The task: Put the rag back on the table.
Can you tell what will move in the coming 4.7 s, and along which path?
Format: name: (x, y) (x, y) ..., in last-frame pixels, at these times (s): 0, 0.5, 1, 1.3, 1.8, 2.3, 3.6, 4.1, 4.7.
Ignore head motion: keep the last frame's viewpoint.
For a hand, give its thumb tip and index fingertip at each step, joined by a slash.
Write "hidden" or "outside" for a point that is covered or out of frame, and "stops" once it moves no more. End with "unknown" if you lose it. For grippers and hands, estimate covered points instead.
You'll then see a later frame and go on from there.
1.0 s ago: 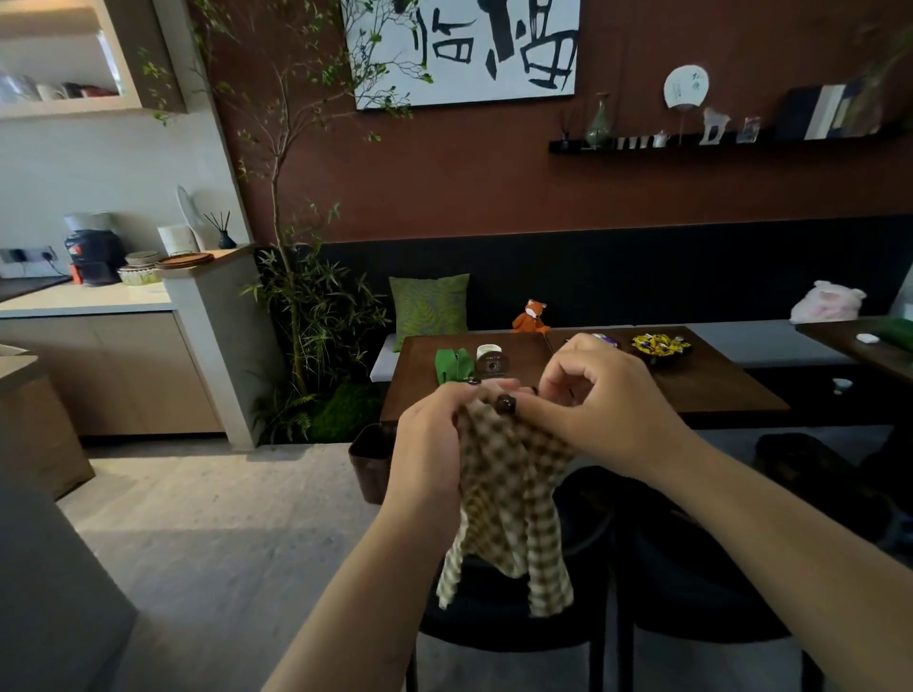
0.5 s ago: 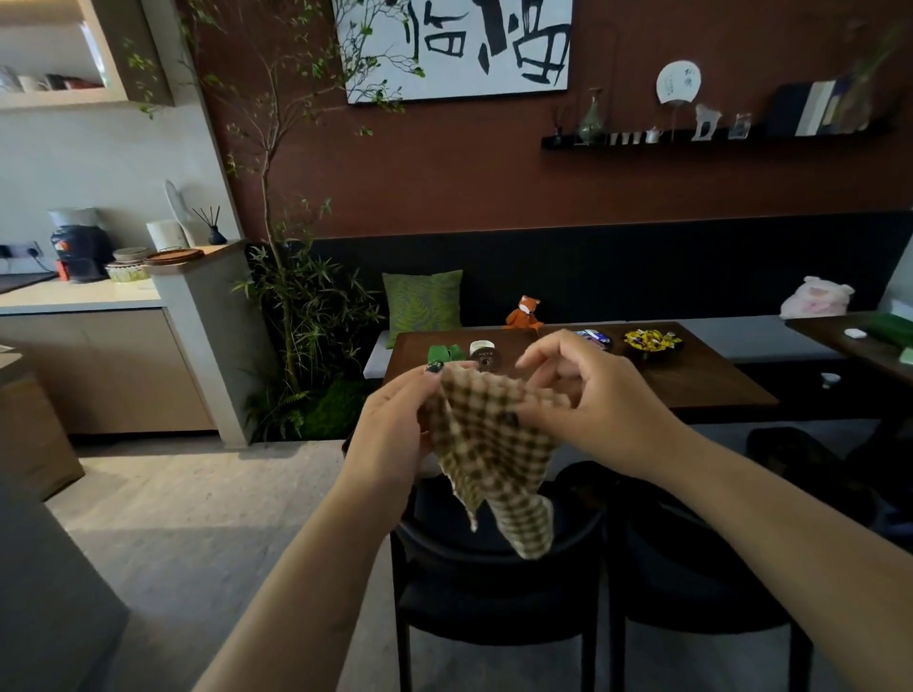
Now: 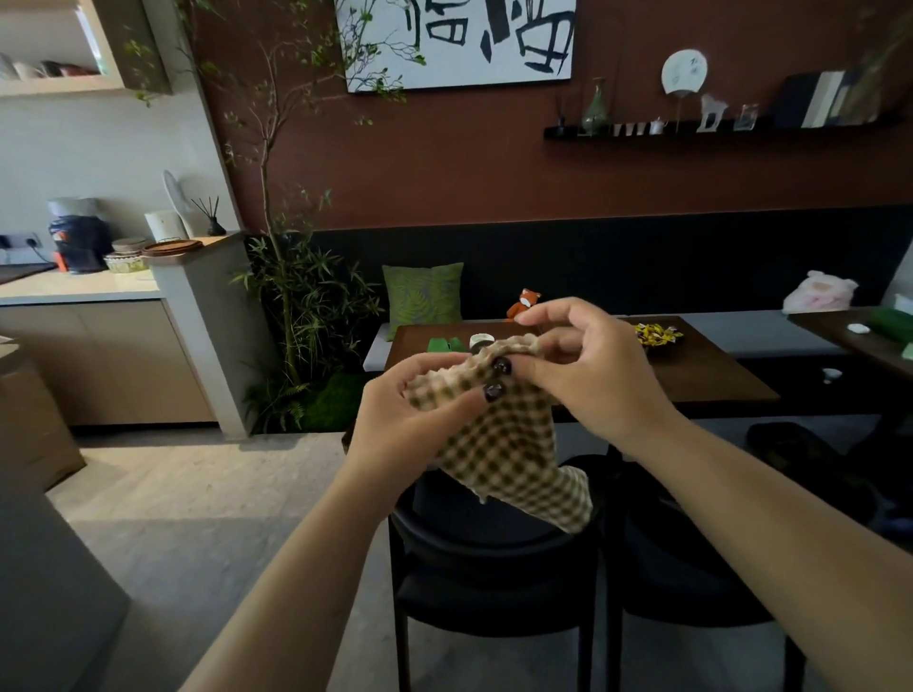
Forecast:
beige checkered rag: (502, 435) (520, 441) (506, 412) (483, 423) (495, 404) (498, 429) (504, 367) (484, 360) (508, 378)
left hand: (489, 393)/(475, 370) (508, 349)/(520, 353) (504, 309)/(510, 316) (523, 331)/(522, 318) (438, 299)/(437, 304) (463, 328)/(478, 340) (453, 345)/(463, 338) (477, 348)/(482, 346) (492, 366)/(491, 368)
right hand: (503, 359)/(517, 321) (557, 403)/(550, 406) (544, 444)/(502, 484) (530, 463)/(510, 452) (581, 458)/(582, 439) (538, 468)/(524, 463) (534, 361)/(539, 341) (506, 350)/(499, 331) (518, 369)/(519, 371)

